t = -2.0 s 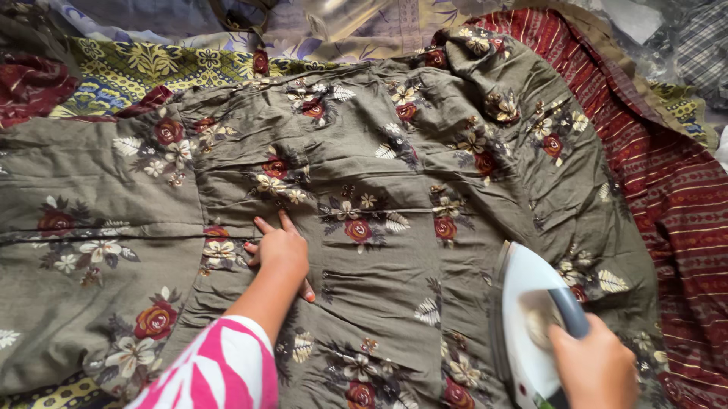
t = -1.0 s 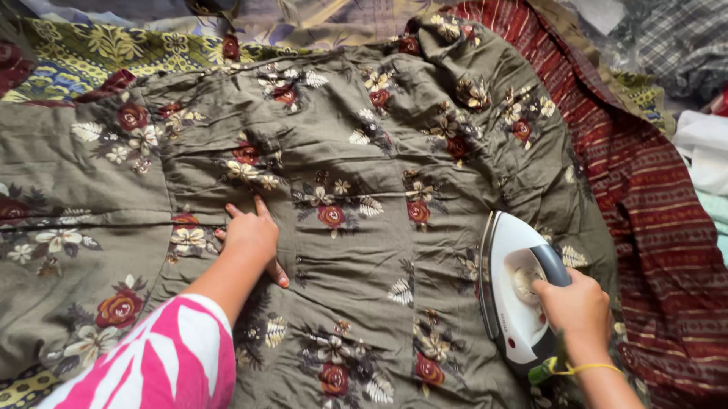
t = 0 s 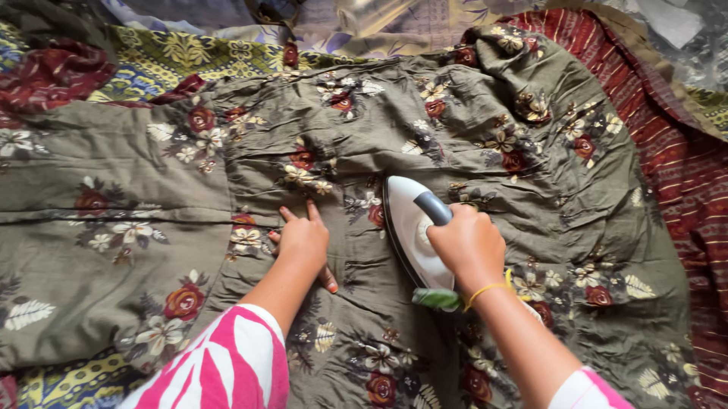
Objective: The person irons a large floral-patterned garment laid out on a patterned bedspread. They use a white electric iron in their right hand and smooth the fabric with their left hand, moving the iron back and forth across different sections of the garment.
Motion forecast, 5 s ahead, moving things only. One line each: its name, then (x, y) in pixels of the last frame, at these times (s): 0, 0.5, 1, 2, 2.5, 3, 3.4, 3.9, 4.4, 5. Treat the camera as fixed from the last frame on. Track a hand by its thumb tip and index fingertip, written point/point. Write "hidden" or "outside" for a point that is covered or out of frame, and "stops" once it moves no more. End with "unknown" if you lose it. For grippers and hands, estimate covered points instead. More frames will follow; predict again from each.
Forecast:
white electric iron: (419, 236) (405, 316) (329, 225) (274, 224) (263, 289) (323, 322) (333, 232) (400, 254) (394, 227) (398, 203)
left hand: (324, 273)/(305, 198) (331, 271)/(305, 220) (229, 261)/(193, 231) (211, 243)/(189, 232) (204, 252)/(189, 251) (198, 240)/(194, 234) (202, 233)/(194, 224) (194, 233)/(189, 231) (293, 206)/(276, 220) (410, 201)/(391, 187)
right hand: (440, 227)/(442, 221) (413, 337)/(426, 330) (330, 209)/(336, 216) (256, 195)/(278, 213) (252, 295)/(271, 294) (346, 347)/(336, 327) (328, 216)/(339, 223) (401, 235)/(411, 245) (489, 258)/(518, 227) (484, 291)/(518, 232)

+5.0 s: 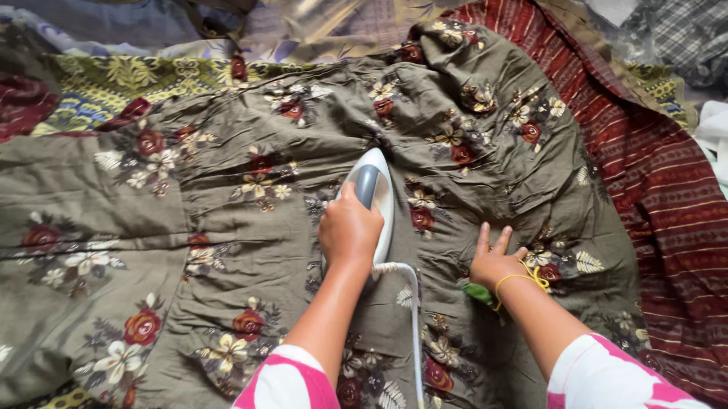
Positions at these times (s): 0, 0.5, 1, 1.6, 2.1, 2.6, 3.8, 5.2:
white electric iron: (366, 207) (369, 141) (361, 227) (354, 172) (346, 119) (332, 90) (331, 104) (274, 111)
left hand: (372, 205)/(354, 193) (362, 126)/(355, 119) (362, 218)/(347, 200) (348, 164)/(338, 156) (335, 103)/(328, 96) (330, 77)/(313, 70) (318, 88)/(312, 82) (265, 96)/(254, 87)
right hand: (460, 284)/(487, 222) (458, 286)/(488, 224) (459, 289)/(486, 224) (461, 292)/(487, 224) (454, 289)/(480, 223) (462, 287)/(482, 229) (497, 268)/(507, 250) (470, 249)/(470, 246)

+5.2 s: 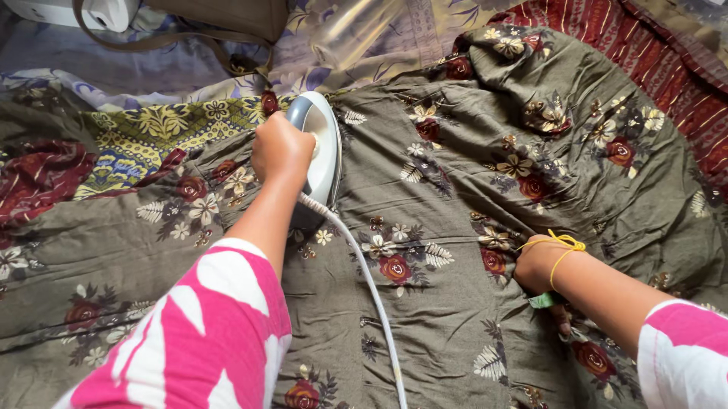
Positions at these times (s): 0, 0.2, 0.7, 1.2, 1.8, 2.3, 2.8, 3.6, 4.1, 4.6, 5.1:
white electric iron: (313, 153) (307, 186) (273, 231) (274, 228) (261, 187) (305, 192) (372, 163) (379, 165) (373, 167) (433, 281) (431, 223)
left hand: (302, 140)/(291, 131) (302, 170)/(283, 162) (257, 214)/(240, 206) (263, 212)/(242, 206) (242, 170)/(228, 162) (299, 165)/(287, 169) (360, 137)/(351, 137) (345, 285)/(315, 212) (332, 255)/(329, 190) (338, 275)/(335, 197) (345, 237)/(335, 202)

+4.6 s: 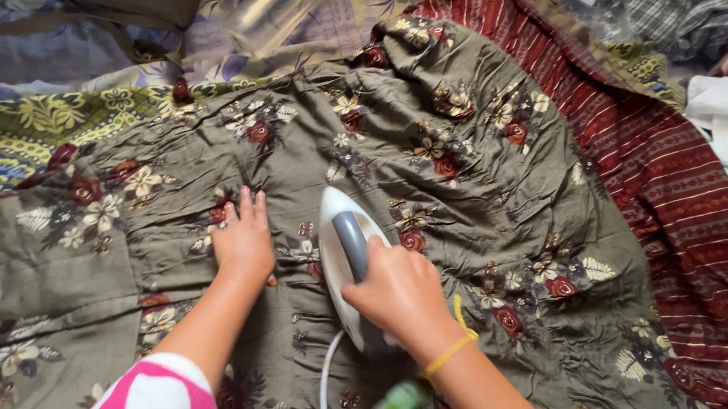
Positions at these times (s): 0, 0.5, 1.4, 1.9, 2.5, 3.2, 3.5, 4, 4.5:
white electric iron: (355, 267) (353, 210) (485, 203) (565, 238) (603, 255) (642, 219) (682, 255) (653, 185) outside
left hand: (265, 273)/(257, 191) (273, 233)/(260, 197) (268, 247)/(262, 198) (275, 263)/(271, 187) (395, 258)/(361, 193) (389, 294)/(362, 195) (390, 295)/(364, 195) stops
right hand: (348, 281)/(369, 243) (359, 193)/(364, 185) (504, 178)/(503, 171) (583, 221)/(589, 217) (622, 237)/(621, 231) (662, 194)/(663, 194) (699, 229)/(700, 223) (677, 156)/(680, 153) outside

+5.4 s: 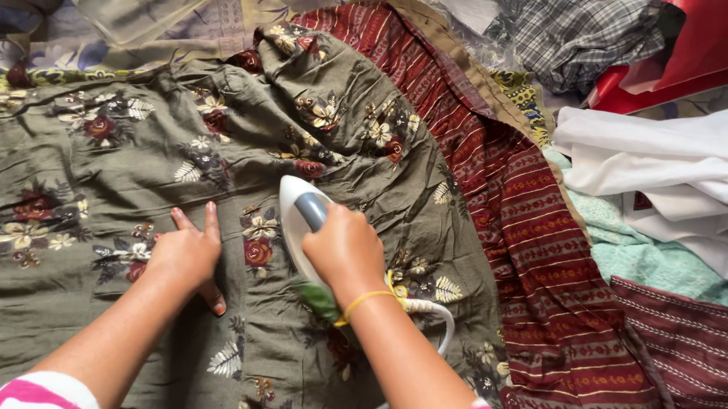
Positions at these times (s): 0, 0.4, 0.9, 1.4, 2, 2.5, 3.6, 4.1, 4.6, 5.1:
white electric iron: (316, 239) (320, 280) (298, 199) (336, 206) (410, 208) (453, 233) (429, 366) (425, 375) (417, 333) outside
left hand: (214, 315)/(203, 199) (217, 316)/(203, 201) (220, 315)/(200, 200) (207, 318)/(197, 206) (209, 319)/(199, 204) (209, 315)/(195, 202) outside/(233, 355) outside/(243, 363) outside outside/(305, 388)
right hand: (317, 232)/(321, 221) (334, 276)/(334, 261) (309, 181)/(316, 173) (343, 182)/(352, 181) (419, 185)/(431, 183) (465, 210)/(478, 210) (441, 380)/(451, 359) (438, 359)/(443, 347) (425, 324)/(432, 307) outside

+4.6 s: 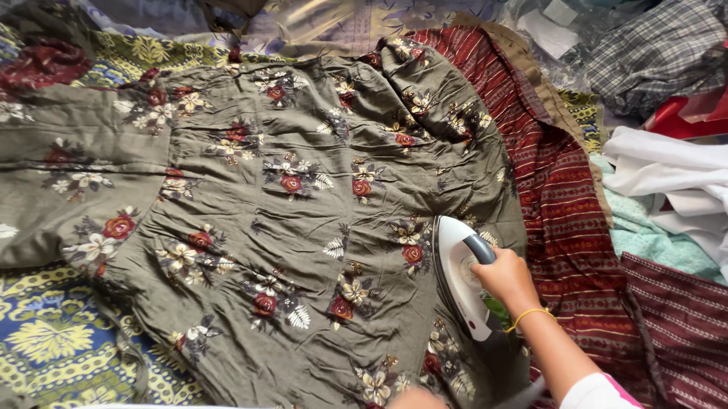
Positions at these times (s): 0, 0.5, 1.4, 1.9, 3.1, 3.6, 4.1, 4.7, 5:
white electric iron: (466, 275) (464, 377) (572, 368) (593, 352) outside (451, 352) (463, 372) (466, 338) (461, 390)
left hand: (433, 382)/(434, 373) (376, 310)/(382, 279) (369, 334)/(350, 258) (369, 337)/(351, 258) (371, 346)/(350, 259) (368, 345)/(349, 258) (367, 346)/(349, 262) stops
right hand: (475, 267)/(483, 260) (471, 377)/(484, 366) (585, 368)/(601, 366) (611, 341)/(620, 351) outside (459, 346)/(467, 330) (469, 385)/(485, 371) (473, 330)/(483, 331) outside/(488, 382)

